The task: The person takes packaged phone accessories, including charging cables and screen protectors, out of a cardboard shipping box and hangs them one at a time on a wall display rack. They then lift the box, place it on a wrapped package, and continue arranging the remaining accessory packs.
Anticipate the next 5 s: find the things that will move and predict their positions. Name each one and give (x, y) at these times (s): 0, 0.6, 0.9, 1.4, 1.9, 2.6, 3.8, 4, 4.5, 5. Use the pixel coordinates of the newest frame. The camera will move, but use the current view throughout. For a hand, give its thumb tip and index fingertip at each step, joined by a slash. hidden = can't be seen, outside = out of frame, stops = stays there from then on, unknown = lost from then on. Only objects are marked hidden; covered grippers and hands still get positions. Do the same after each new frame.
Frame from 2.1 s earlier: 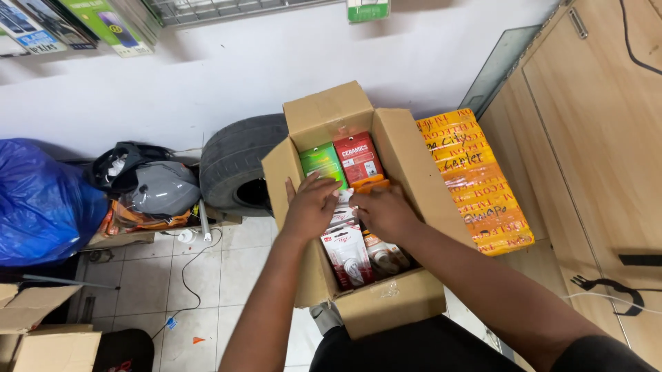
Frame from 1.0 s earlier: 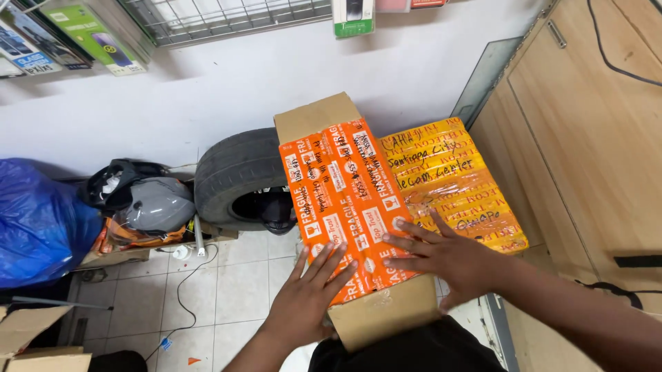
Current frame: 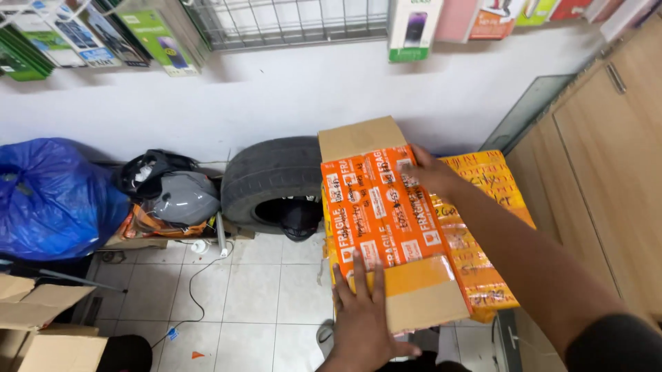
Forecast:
cardboard box with orange fragile tape: (385, 217) (382, 232) (376, 234) (375, 234) (375, 231) (375, 232) (374, 228) (374, 228) (369, 231) (355, 241)
left hand: (417, 340)/(368, 262) (388, 334)/(382, 262) (382, 329)/(372, 261) (378, 333)/(372, 260) (379, 329)/(372, 258) (380, 331)/(371, 260) (380, 330)/(371, 258) (379, 328)/(371, 256) (385, 338)/(346, 263) outside/(353, 370)
right hand: (396, 168)/(399, 143) (397, 174)/(396, 163) (388, 179)/(385, 166) (387, 178)/(384, 165) (387, 176)/(384, 162) (388, 176)/(386, 162) (388, 174)/(385, 161) (388, 174)/(385, 160) (384, 177)/(391, 155) (369, 129)/(384, 116)

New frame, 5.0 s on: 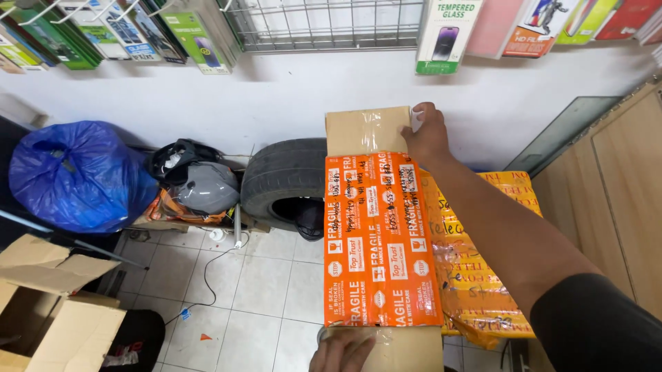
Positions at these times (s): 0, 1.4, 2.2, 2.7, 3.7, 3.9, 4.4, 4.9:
cardboard box with orange fragile tape: (378, 236) (387, 249) (386, 241) (391, 237) (399, 238) (401, 241) (389, 254) (401, 245)
orange and white Mi cable pack: hidden (407, 296) (407, 296) (407, 296) (407, 296) (407, 296) (389, 301) (422, 273)
left hand: outside/(366, 359) (353, 350)/(302, 280) (364, 337)/(349, 306) (366, 335)/(349, 304) (371, 340)/(351, 308) (373, 343)/(352, 307) (380, 332)/(349, 284) (430, 292)/(419, 243)
right hand: (401, 128)/(417, 117) (460, 239)/(463, 211) (429, 336)/(449, 303) (430, 336)/(449, 301) (434, 341)/(454, 306) (436, 347)/(456, 309) (396, 307)/(386, 269) (449, 267)/(446, 257)

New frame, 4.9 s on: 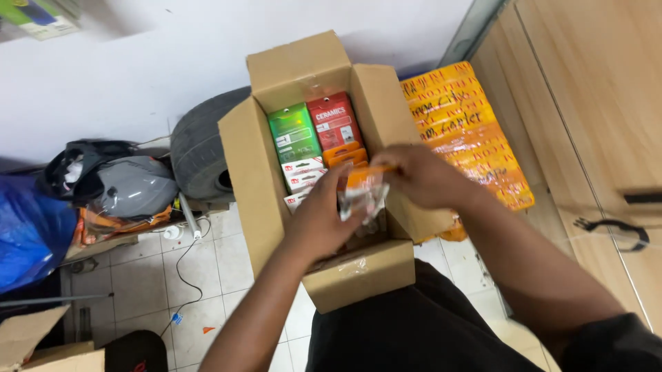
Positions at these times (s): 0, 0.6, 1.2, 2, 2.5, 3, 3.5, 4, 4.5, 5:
orange and white Mi cable pack: (363, 194) (396, 120) (442, 94) (411, 136) (434, 110) (397, 120) (400, 112) (441, 65) stops
orange and white Mi cable pack: (363, 191) (363, 191) (363, 191) (363, 191) (363, 191) (363, 191) (363, 191) (361, 207) (374, 188) (427, 157)
left hand: (368, 210)/(346, 163) (379, 121)/(405, 126) (401, 156)/(393, 133) (408, 149)/(400, 134) (426, 182)/(413, 159) (411, 198)/(387, 178) (409, 195)/(402, 181) (339, 206)/(337, 181) (352, 188)/(358, 174) (424, 178)/(427, 142)
right hand: (381, 179)/(376, 169) (392, 158)/(409, 124) (520, 35)/(493, 29) (413, 138)/(425, 125) (437, 109)/(448, 104) (395, 119)/(409, 109) (390, 139)/(398, 114) (389, 172)/(391, 153) (369, 218)/(376, 188) (400, 195)/(398, 174)

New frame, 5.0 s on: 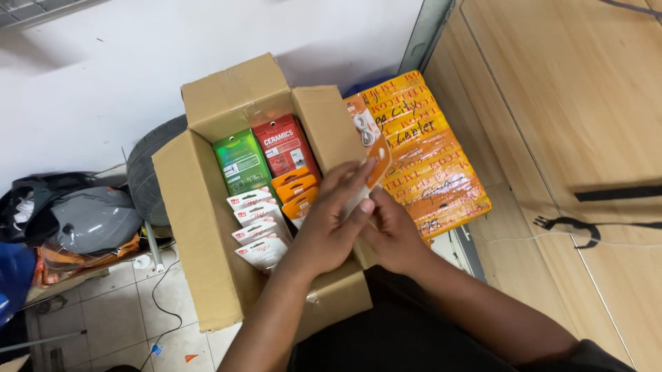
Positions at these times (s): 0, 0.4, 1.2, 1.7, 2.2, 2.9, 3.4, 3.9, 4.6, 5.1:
orange and white Mi cable pack: (368, 184) (399, 158) (375, 154) (377, 161) (404, 117) (390, 117) (391, 119) (396, 111) stops
orange and white Mi cable pack: (301, 208) (301, 208) (301, 208) (301, 208) (301, 208) (301, 208) (301, 208) (314, 219) (385, 167) (393, 138)
left hand: (371, 203)/(370, 164) (407, 189)/(405, 144) (360, 154)/(370, 142) (382, 168)/(371, 152) (404, 186)/(377, 163) (408, 185)/(381, 160) (396, 184)/(388, 172) (294, 230)/(295, 212) (392, 208)/(379, 153) (375, 175)/(367, 146)
right hand: (354, 217)/(351, 194) (407, 173)/(402, 142) (384, 153)/(391, 148) (383, 164)/(391, 151) (403, 112)/(415, 104) (390, 115)/(395, 104) (404, 114)/(413, 99) (375, 183)/(377, 176) (366, 216)/(359, 190) (482, 112)/(430, 102)

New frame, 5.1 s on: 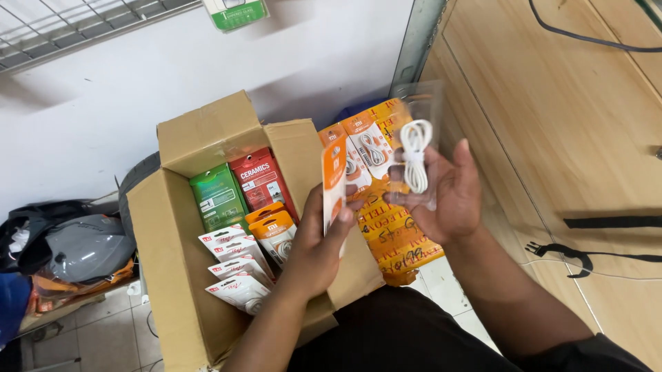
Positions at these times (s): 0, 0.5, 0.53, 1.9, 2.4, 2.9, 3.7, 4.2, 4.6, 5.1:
orange and white Mi cable pack: (357, 181) (357, 188) (357, 190) (404, 125) (411, 120) stops
orange and white Mi cable pack: (277, 237) (277, 237) (277, 237) (277, 237) (285, 242) (306, 246) (395, 171) (362, 173) (364, 163) (374, 143)
left hand: (350, 211)/(344, 180) (366, 194)/(365, 181) (365, 194)/(365, 180) (382, 210)/(372, 195) (283, 250)/(272, 242) (289, 240)/(295, 220) (399, 216)/(386, 163) (344, 178)/(347, 158) (356, 179)/(356, 168) (357, 180)/(352, 166)
right hand: (455, 146)/(405, 135) (372, 197)/(379, 189) (373, 197)/(379, 190) (403, 129)/(407, 125) (394, 178)/(403, 170) (360, 248)/(366, 236) (382, 219)/(363, 198) (413, 145)/(391, 143) (364, 188)/(365, 177) (381, 160)/(385, 152)

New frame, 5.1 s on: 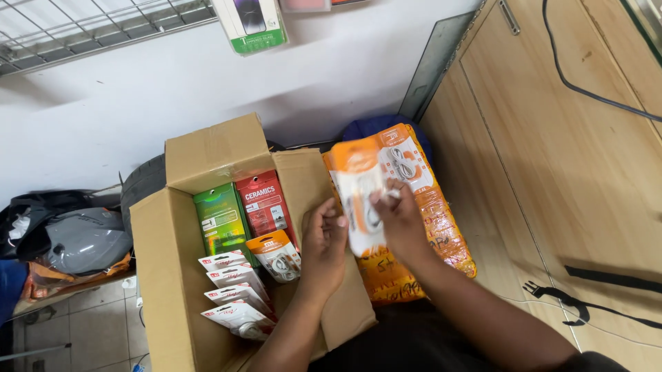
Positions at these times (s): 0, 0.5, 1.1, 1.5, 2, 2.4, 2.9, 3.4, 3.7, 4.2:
orange and white Mi cable pack: (363, 196) (352, 176) (350, 168) stops
orange and white Mi cable pack: (277, 256) (277, 256) (277, 256) (283, 257) (315, 243) (364, 230) (359, 216) (363, 214) (390, 164) (381, 161)
left hand: (346, 220)/(342, 203) (358, 222)/(347, 211) (332, 240)/(329, 234) (259, 242)/(260, 234) (314, 246)/(314, 224) (373, 260)/(366, 214) (349, 212)/(351, 193) (371, 219)/(361, 199) (368, 220)/(350, 205) (369, 218)/(351, 207)
right hand: (373, 197)/(379, 188) (353, 173)/(369, 163) (368, 178)/(381, 169) (327, 243)/(332, 236) (308, 291)/(309, 253) (405, 202)/(393, 185) (378, 207)/(371, 202) (374, 220)/(376, 210) (393, 160)/(402, 149) (382, 165)/(391, 150)

